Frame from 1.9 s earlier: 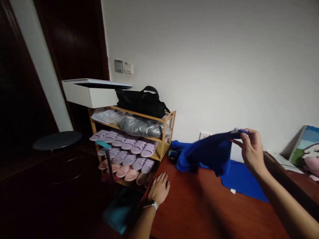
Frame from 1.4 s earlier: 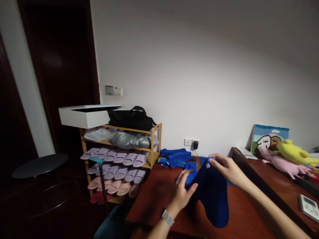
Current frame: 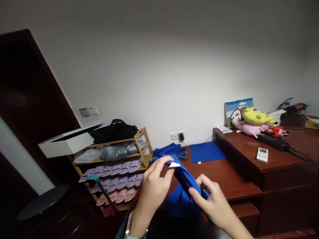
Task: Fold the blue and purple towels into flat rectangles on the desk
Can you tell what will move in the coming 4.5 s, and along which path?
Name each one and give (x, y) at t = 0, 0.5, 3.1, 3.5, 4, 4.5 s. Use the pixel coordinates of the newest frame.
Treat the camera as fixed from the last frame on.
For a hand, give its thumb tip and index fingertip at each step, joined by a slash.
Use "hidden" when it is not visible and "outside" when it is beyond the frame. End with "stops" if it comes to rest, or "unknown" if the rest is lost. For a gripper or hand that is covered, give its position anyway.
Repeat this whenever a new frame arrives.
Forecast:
blue towel: (183, 196) (167, 210) (188, 209) (181, 161) (184, 185) (185, 185)
left hand: (170, 166)/(174, 162) (129, 164)/(131, 168) (125, 187)/(124, 190) (119, 168)/(123, 166) (136, 210)/(141, 206) (134, 214)/(137, 210)
right hand: (189, 190)/(197, 195) (206, 204)/(207, 201) unknown

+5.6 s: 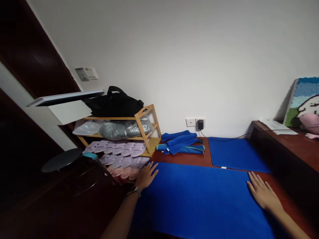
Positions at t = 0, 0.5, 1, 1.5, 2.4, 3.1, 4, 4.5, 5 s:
right hand: (248, 184)/(249, 174) (255, 188)/(256, 177) unknown

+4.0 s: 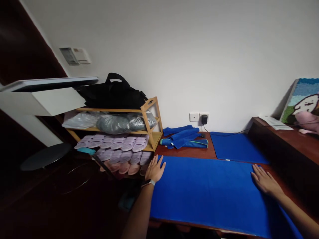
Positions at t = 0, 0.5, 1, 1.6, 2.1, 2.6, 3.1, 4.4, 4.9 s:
left hand: (164, 163)/(162, 156) (164, 162)/(162, 155) (164, 162)/(162, 155) (157, 186)/(158, 175) (158, 190)/(159, 178) (158, 188)/(159, 176) (157, 188)/(158, 176) outside/(294, 238) unknown
right hand: (252, 174)/(251, 166) (182, 168)/(185, 159) (253, 174)/(253, 166) (223, 185)/(223, 172) (186, 196)/(190, 181) (277, 213)/(268, 199) (279, 196)/(273, 185) (261, 175)/(255, 166) unknown

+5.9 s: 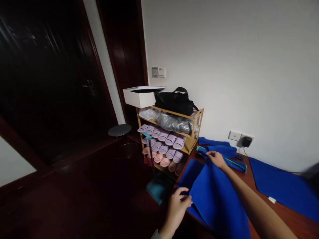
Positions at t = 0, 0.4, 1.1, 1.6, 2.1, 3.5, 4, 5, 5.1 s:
blue towel: (215, 199) (202, 195) (204, 192) (229, 196) (305, 237) (245, 215) (238, 210) stops
left hand: (192, 195)/(189, 192) (172, 197)/(174, 197) (172, 196)/(174, 192) (205, 188)/(205, 186) (260, 179)/(252, 173) (217, 211)/(213, 211) (204, 209)/(206, 211) (213, 182)/(215, 183) (216, 179)/(217, 179)
right hand: (209, 155)/(206, 155) (190, 160)/(187, 160) (197, 157)/(195, 158) (288, 174)/(277, 168) outside (231, 181)/(227, 174) outside (265, 200)/(264, 191) (262, 198)/(262, 190)

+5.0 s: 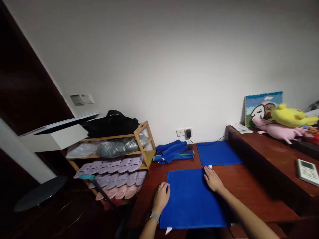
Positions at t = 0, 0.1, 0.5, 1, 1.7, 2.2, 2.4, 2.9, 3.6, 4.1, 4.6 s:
left hand: (168, 186)/(171, 186) (170, 181)/(173, 180) (178, 176)/(176, 170) (201, 171)/(200, 165) (180, 173)/(178, 168) (179, 174)/(176, 167) (186, 172)/(183, 165) (200, 175)/(197, 168) (179, 176)/(176, 170) (184, 172)/(180, 166) (202, 175)/(199, 168)

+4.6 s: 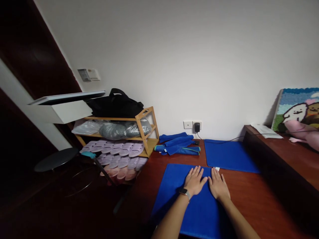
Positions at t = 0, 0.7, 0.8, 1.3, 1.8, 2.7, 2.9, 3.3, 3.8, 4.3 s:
left hand: (206, 178)/(204, 168) (177, 170)/(174, 163) (183, 171)/(180, 163) (193, 178)/(190, 168) (175, 173)/(172, 165) (211, 192)/(209, 179) (195, 193)/(193, 179) (172, 192)/(169, 180) (172, 190)/(168, 178) (211, 212)/(208, 194)
right hand: (210, 178)/(212, 169) (209, 178)/(212, 170) (209, 177)/(212, 169) (209, 178)/(213, 170) (209, 178)/(213, 170) (211, 194)/(213, 182) (211, 194)/(214, 182) (211, 193)/(214, 183) (213, 207)/(216, 193) (213, 209)/(215, 194)

